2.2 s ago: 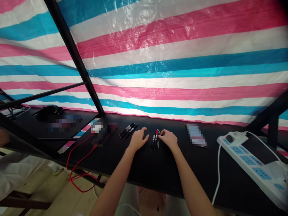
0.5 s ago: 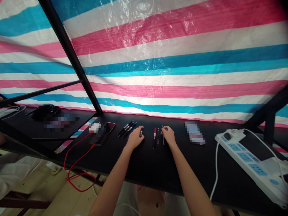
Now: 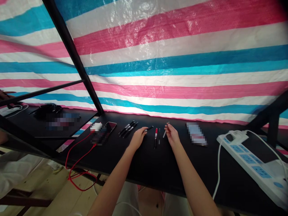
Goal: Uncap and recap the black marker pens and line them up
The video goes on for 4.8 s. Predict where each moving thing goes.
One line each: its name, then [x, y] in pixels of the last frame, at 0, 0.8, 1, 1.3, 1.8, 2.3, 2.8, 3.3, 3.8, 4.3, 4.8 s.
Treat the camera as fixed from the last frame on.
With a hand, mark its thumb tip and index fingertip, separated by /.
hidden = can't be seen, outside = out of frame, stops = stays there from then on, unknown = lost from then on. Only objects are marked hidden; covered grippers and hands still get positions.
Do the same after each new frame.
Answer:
red-grip pen: [156, 137] [156, 137] [156, 137] [156, 137] [156, 137] [156, 137] [156, 137] [157, 135] [146, 136] [149, 136] [148, 133]
black pen: [146, 130] [148, 131] [148, 131] [148, 131] [140, 131] [134, 127] stops
thin pen refill: [166, 130] [162, 126] [161, 127] hidden hidden hidden hidden hidden hidden hidden hidden
thin pen refill: [159, 138] [159, 138] [159, 138] [159, 138] [159, 138] [159, 138] [159, 138] [161, 138] [164, 132] [162, 133] [163, 126]
left hand: [146, 132]/[148, 128] [148, 133]/[151, 130] [148, 133]/[151, 131] [148, 132]/[150, 129] [141, 131]/[141, 130] [134, 130]/[134, 129] [134, 130]/[135, 129] [157, 145]/[160, 138] [147, 136]/[146, 133] [150, 137]/[148, 136] [150, 135]/[148, 135]
right hand: [168, 124]/[167, 124] [169, 122]/[170, 124] [168, 123]/[169, 124] [160, 127]/[159, 123] [163, 128]/[161, 126] [163, 129]/[161, 127] [160, 133]/[161, 133] [162, 133]/[164, 132] [166, 133]/[167, 133] [162, 128]/[162, 131] [165, 124]/[164, 126]

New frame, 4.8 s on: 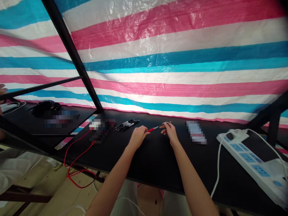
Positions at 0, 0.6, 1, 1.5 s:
red-grip pen: [148, 131] [148, 132] [148, 131] [136, 127]
left hand: [149, 133]/[148, 133] [150, 133]/[148, 133] [149, 132]/[147, 132] [137, 128]/[136, 127]
right hand: [165, 123]/[164, 124] [165, 123]/[165, 124] [157, 126]/[154, 125] [156, 128]/[152, 130]

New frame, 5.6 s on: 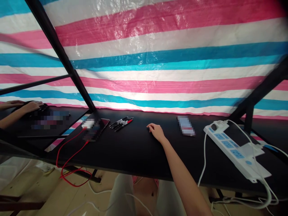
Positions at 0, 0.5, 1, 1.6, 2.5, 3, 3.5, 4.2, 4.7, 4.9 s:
red-grip pen: [126, 124] [126, 124] [126, 124] [126, 123] [143, 127] [144, 126] [139, 124] [143, 130] stops
black pen: [123, 123] [123, 123] [123, 123] [123, 123] [123, 123] [123, 123] [123, 123] [123, 123] [129, 124] [131, 124]
thin pen refill: hidden hidden hidden hidden hidden [152, 119] [155, 126] [143, 133] stops
right hand: [150, 126]/[147, 128] [150, 127]/[147, 128] [150, 127]/[147, 128] [150, 127]/[147, 128] [150, 120]/[146, 121] [155, 117]/[152, 118] [159, 116]/[157, 121] [149, 123]/[148, 123] [148, 126]/[145, 126] [148, 125]/[145, 124]

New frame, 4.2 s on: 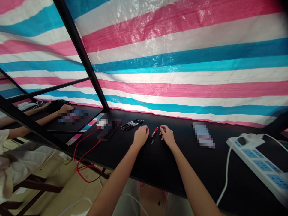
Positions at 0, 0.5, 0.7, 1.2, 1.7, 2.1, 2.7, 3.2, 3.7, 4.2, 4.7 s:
black pen: [135, 125] [140, 127] [142, 127] [149, 129] [148, 127] [147, 130] [152, 135] stops
black pen: [133, 124] [133, 124] [133, 124] [133, 124] [133, 124] [133, 124] [133, 124] [134, 125] [148, 130] stops
thin pen refill: hidden hidden hidden hidden [166, 125] [162, 139] [156, 137] stops
thin pen refill: hidden hidden hidden hidden hidden hidden hidden hidden hidden [161, 127] [170, 130]
left hand: [148, 130]/[148, 130] [140, 128]/[139, 127] [142, 127]/[142, 128] [151, 130]/[150, 129] [149, 129]/[148, 128] [149, 130]/[145, 134] [153, 133]/[150, 136] [138, 128]/[137, 125] [148, 130]/[148, 131] stops
right hand: [161, 128]/[159, 127] [159, 131]/[156, 130] [159, 130]/[156, 128] [161, 126]/[159, 125] [179, 122]/[176, 125] [164, 126]/[166, 129] [158, 130]/[159, 129] [162, 126]/[162, 128] [160, 128]/[159, 127] [164, 124]/[164, 126] [177, 122]/[175, 126]

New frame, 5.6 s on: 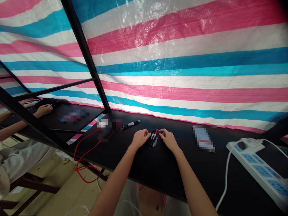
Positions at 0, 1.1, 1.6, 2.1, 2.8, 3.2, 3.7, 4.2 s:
black pen: [131, 125] [131, 125] [133, 124] [146, 128] [149, 129] [144, 131] [147, 135] [147, 136]
thin pen refill: hidden hidden hidden hidden [164, 126] [166, 140] [157, 140] [157, 141]
left hand: [151, 134]/[148, 136] [151, 134]/[149, 135] [137, 128]/[136, 124] [145, 129]/[146, 127] [148, 131]/[149, 129] [146, 131]/[142, 135] [148, 133]/[146, 136] [135, 127]/[134, 121]
right hand: [161, 134]/[159, 132] [159, 136]/[158, 132] [160, 134]/[158, 132] [158, 131]/[156, 130] [172, 125]/[170, 124] [167, 129]/[167, 130] [161, 136]/[160, 133] [161, 134]/[160, 133]

